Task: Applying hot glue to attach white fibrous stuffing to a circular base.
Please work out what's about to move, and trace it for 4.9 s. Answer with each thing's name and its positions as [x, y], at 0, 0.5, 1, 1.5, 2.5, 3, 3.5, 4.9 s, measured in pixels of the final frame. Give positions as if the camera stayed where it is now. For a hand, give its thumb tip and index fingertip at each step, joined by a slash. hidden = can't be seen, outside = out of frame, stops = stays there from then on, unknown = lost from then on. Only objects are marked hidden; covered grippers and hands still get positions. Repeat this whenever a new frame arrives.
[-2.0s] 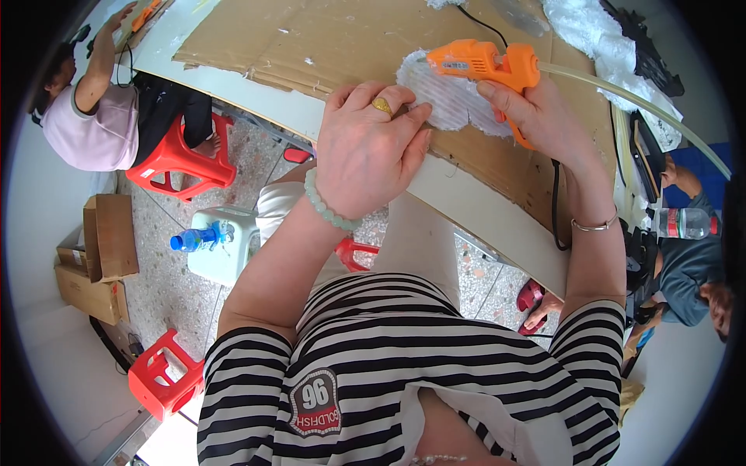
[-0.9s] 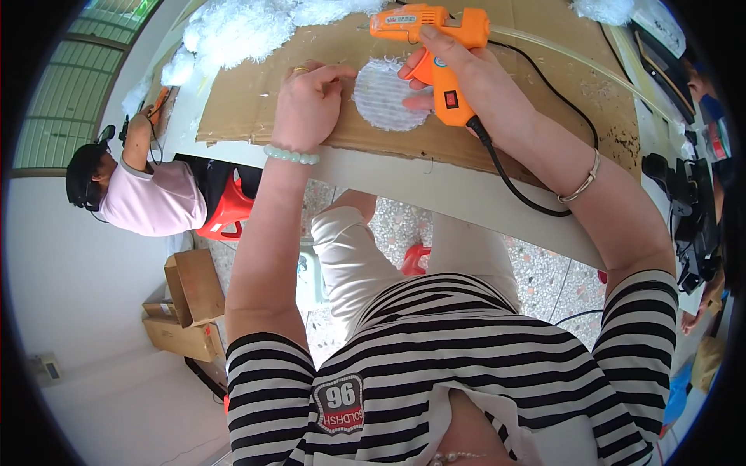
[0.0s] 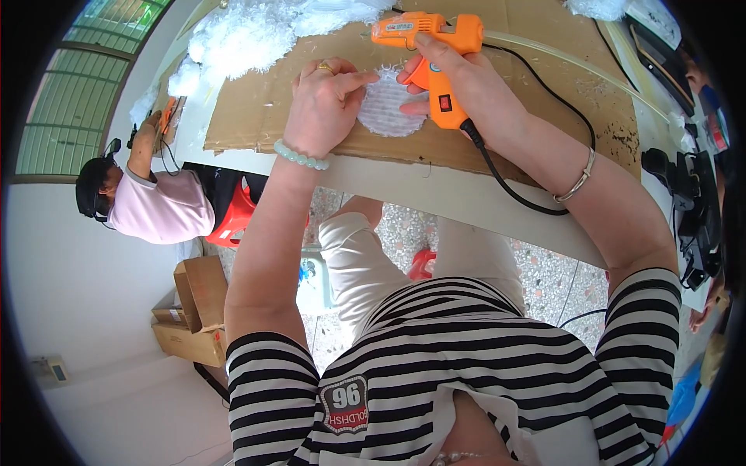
orange hot glue gun: [438, 44] [435, 49] [434, 44] [432, 13] [498, 75] [503, 90] [500, 90] [488, 104]
left hand: [354, 89]/[370, 75] [353, 87]/[359, 77] [356, 91]/[349, 92] [360, 125]/[347, 116] [350, 117]/[350, 108] [403, 150]/[392, 131] [404, 150]/[393, 129] [356, 136]/[367, 116]
right hand: [421, 34]/[406, 63] [417, 36]/[404, 58] [416, 34]/[403, 54] [421, 9]/[402, 24] [498, 86]/[493, 103] [505, 107]/[503, 116] [497, 110]/[501, 118] [483, 135]/[496, 130]

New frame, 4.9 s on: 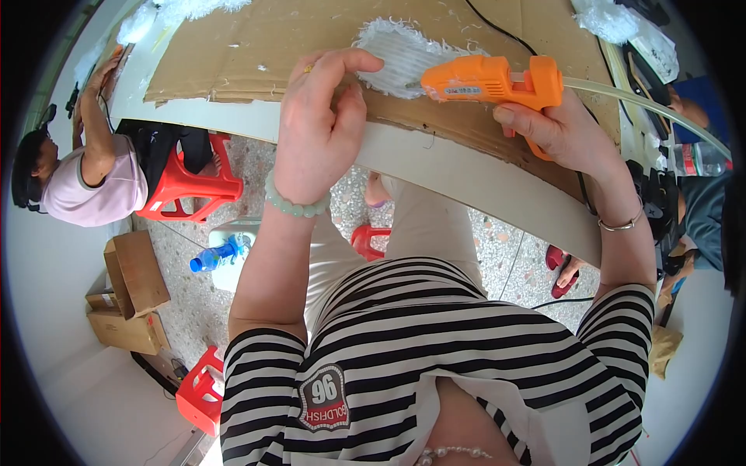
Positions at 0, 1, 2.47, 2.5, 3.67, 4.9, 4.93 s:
orange hot glue gun: [504, 85] [484, 68] [460, 34] [460, 34] [454, 34] [441, 26] [442, 26]
left hand: [347, 89]/[368, 68] [410, 153]/[412, 130] [474, 158]/[466, 111] [474, 158]/[466, 111] [472, 153]/[466, 108] stops
right hand: [496, 114]/[502, 112] [480, 96]/[486, 92] [451, 49]/[456, 54] [450, 50]/[456, 55] [443, 53]/[463, 65] [431, 44]/[446, 52] [431, 45]/[446, 54]

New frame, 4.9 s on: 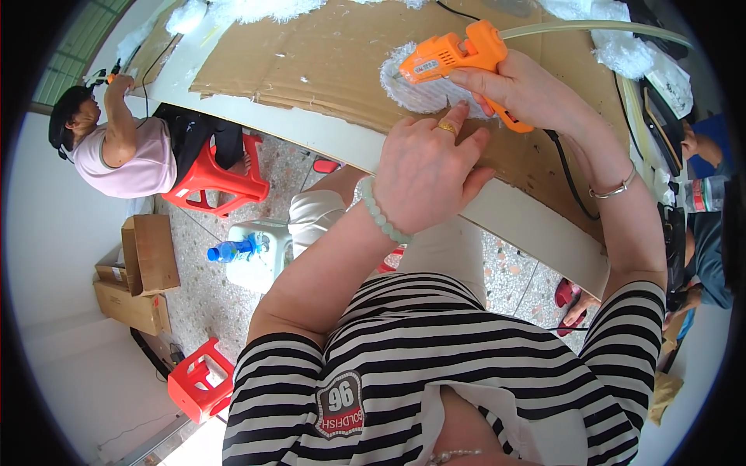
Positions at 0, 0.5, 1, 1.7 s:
orange hot glue gun: [464, 58] [496, 51] [524, 67] [522, 67]
left hand: [479, 174]/[479, 135] [478, 169]/[479, 133] [474, 172]/[476, 141] [382, 67]/[380, 61]
right hand: [452, 76]/[467, 84] [478, 56]/[477, 79] [525, 53]/[496, 63] [518, 57]/[488, 71]

